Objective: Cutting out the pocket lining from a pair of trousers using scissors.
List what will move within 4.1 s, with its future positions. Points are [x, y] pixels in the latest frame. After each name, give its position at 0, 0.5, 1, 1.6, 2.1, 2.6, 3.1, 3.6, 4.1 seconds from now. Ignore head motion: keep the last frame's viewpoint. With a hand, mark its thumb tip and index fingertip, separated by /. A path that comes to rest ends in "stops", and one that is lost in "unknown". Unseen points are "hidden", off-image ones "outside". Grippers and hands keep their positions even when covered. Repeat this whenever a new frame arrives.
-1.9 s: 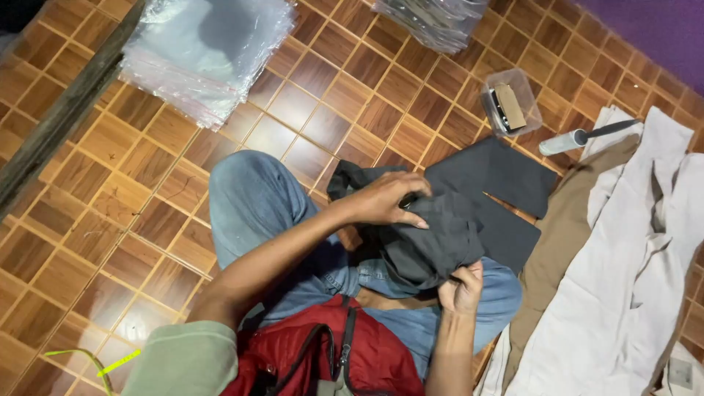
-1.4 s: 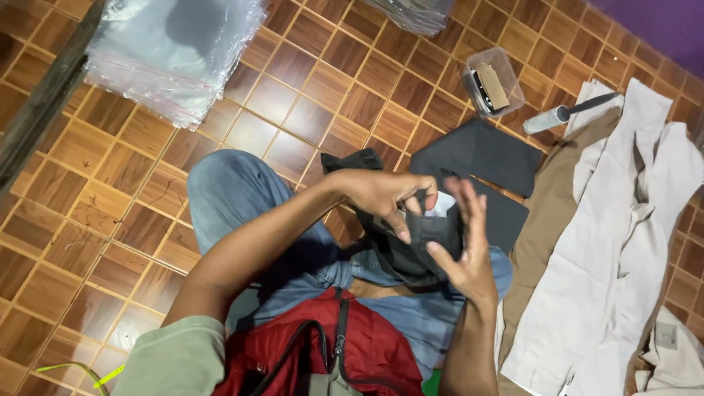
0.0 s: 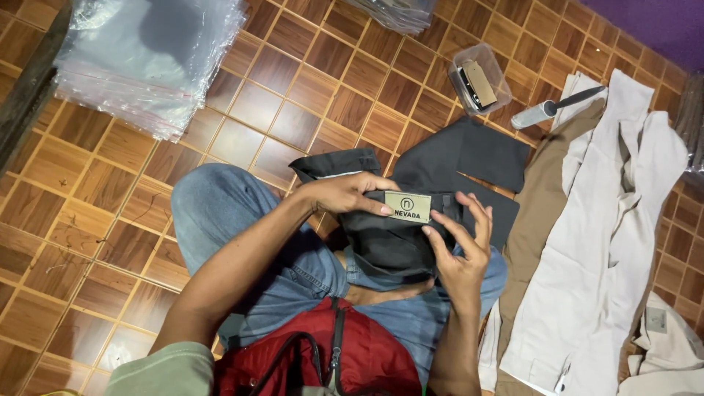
dark grey trousers: [424, 211] [421, 209] [417, 209] [416, 197] [418, 195] [431, 212] [429, 208] [431, 204] [435, 204]
left hand: [389, 212]/[406, 204] [385, 209]/[402, 201] [387, 210]/[404, 202] [397, 167]/[403, 172] [413, 196]/[418, 193] [378, 219]/[392, 204] [388, 186]/[387, 183] [397, 154]/[407, 157] [401, 165]/[411, 169]
right hand: [424, 225]/[432, 213] [437, 222]/[439, 219] [428, 221]/[429, 219] [355, 259]/[357, 271] [395, 215]/[443, 171] [488, 210]/[475, 214] [497, 212]/[489, 199] [493, 205]/[488, 193] [495, 202]/[492, 192]

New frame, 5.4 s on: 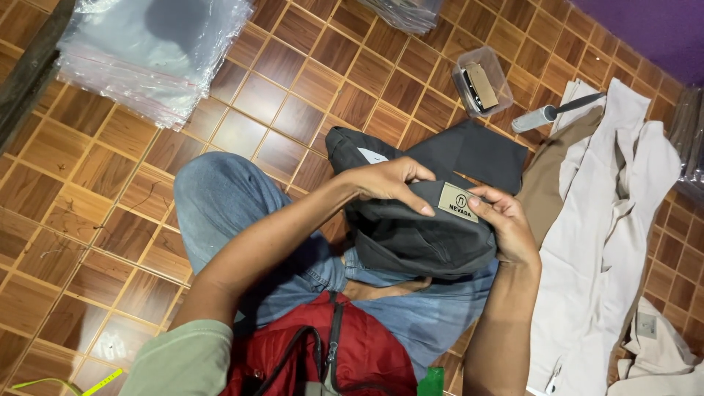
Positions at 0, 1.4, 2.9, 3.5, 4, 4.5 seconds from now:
dark grey trousers: [429, 215] [426, 213] [420, 215] [436, 208] [423, 202] [427, 205]
left hand: [429, 213]/[440, 197] [420, 197]/[433, 192] [429, 182]/[435, 184] [390, 191]/[409, 179] [382, 186]/[404, 175] [388, 183]/[409, 177]
right hand: [474, 200]/[470, 192] [467, 199]/[462, 193] [441, 213]/[451, 188] [507, 218]/[512, 203] [538, 375]/[566, 367] unknown

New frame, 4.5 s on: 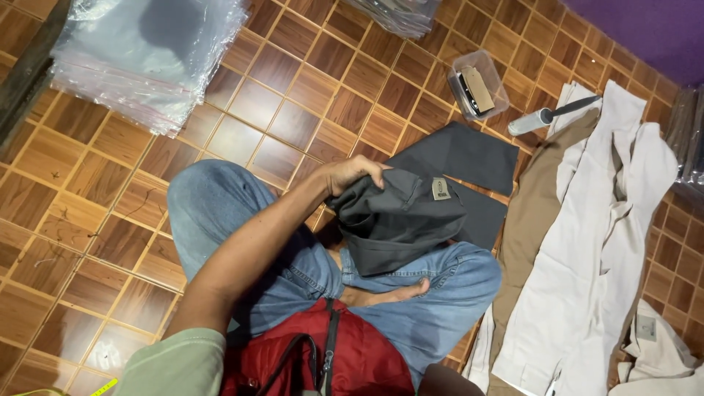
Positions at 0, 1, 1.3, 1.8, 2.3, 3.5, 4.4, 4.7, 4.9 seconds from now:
dark grey trousers: [420, 205] [415, 202] [413, 201] [414, 200] [411, 203] [403, 205] stops
left hand: [381, 183]/[402, 177] [390, 188]/[396, 177] [359, 201]/[383, 177] [379, 206]/[389, 183] [411, 179]/[412, 185] [409, 193]/[422, 178] [404, 188]/[413, 168] [407, 188]/[412, 181] [409, 176]/[412, 174]

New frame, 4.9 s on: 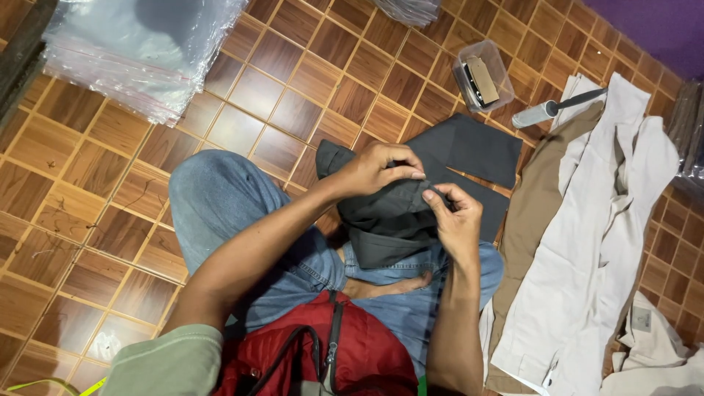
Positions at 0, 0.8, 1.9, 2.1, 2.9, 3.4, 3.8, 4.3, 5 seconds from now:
dark grey trousers: [409, 202] [409, 203] [412, 208] [412, 208] [439, 202] [431, 203] [426, 198] [421, 201] [411, 199]
black-handled scissors: hidden hidden hidden hidden hidden hidden [464, 327] [452, 213] [434, 157]
left hand: [419, 177]/[422, 175] [419, 184]/[420, 181] [411, 196]/[415, 183] [408, 196]/[413, 194] [393, 169]/[394, 169] [384, 173]/[384, 167] [382, 171]/[382, 168] [379, 170]/[380, 167] [375, 161]/[380, 158]
right hand: [424, 194]/[428, 194] [427, 191]/[423, 192] [420, 195]/[422, 194] [417, 202]/[416, 202] [474, 256]/[487, 248] [455, 312]/[462, 313] [453, 317]/[464, 322] [450, 242]/[484, 223] [413, 168]/[437, 149]

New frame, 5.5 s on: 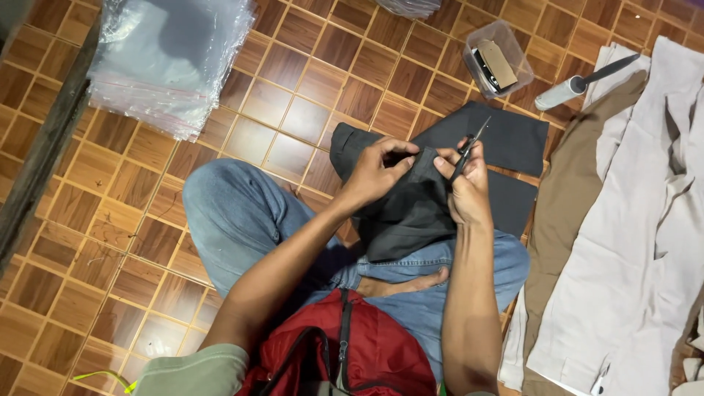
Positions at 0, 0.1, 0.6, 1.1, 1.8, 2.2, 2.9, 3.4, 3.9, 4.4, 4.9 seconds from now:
dark grey trousers: [424, 192] [424, 193] [423, 194] [428, 192] [420, 195] [425, 198] [428, 187] [426, 187] [443, 197] [444, 197] [438, 189]
black-handled scissors: [469, 147] [468, 151] [466, 158] [454, 182] [431, 175] [443, 160] [489, 173] [510, 178] [531, 173] [525, 175] [533, 184]
left hand: [412, 162]/[417, 153] [414, 164]/[418, 155] [413, 161]/[413, 161] [407, 158]/[405, 159] [409, 160]/[405, 162] [404, 160]/[402, 164] [155, 232]/[145, 234] [186, 150]/[179, 165] [429, 200]/[433, 177] [428, 191]/[433, 187] [147, 206]/[142, 212]
right hand: [438, 159]/[463, 146] [437, 163]/[462, 149] [434, 170]/[461, 154] [456, 209]/[477, 180] [436, 196]/[456, 169] [437, 180]/[463, 162] [454, 188]/[471, 164] [469, 194]/[489, 170] [488, 183]/[503, 178] [486, 187]/[501, 195] [500, 209]/[505, 178]

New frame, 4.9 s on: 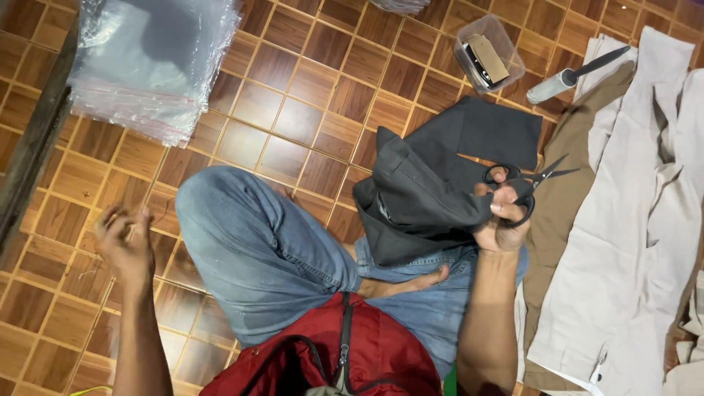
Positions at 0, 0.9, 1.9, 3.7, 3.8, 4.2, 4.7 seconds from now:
dark grey trousers: [435, 189] [448, 198] [442, 193] [448, 201] [428, 211] [458, 207] [466, 209]
black-handled scissors: [530, 183] [540, 204] [494, 214] [390, 175] [451, 148] [569, 190] [626, 222]
left hand: [140, 214]/[136, 221] [410, 216]/[418, 187] [428, 202]/[430, 188] [335, 195]/[346, 172] [382, 214]/[404, 210] [411, 190]/[415, 167] [396, 186]/[434, 163]
right hand: [497, 209]/[502, 177] [495, 215]/[518, 195] [465, 195]/[507, 199] [332, 199]/[366, 158] [404, 166]/[440, 138] [522, 213]/[546, 175] [562, 242]/[580, 214]

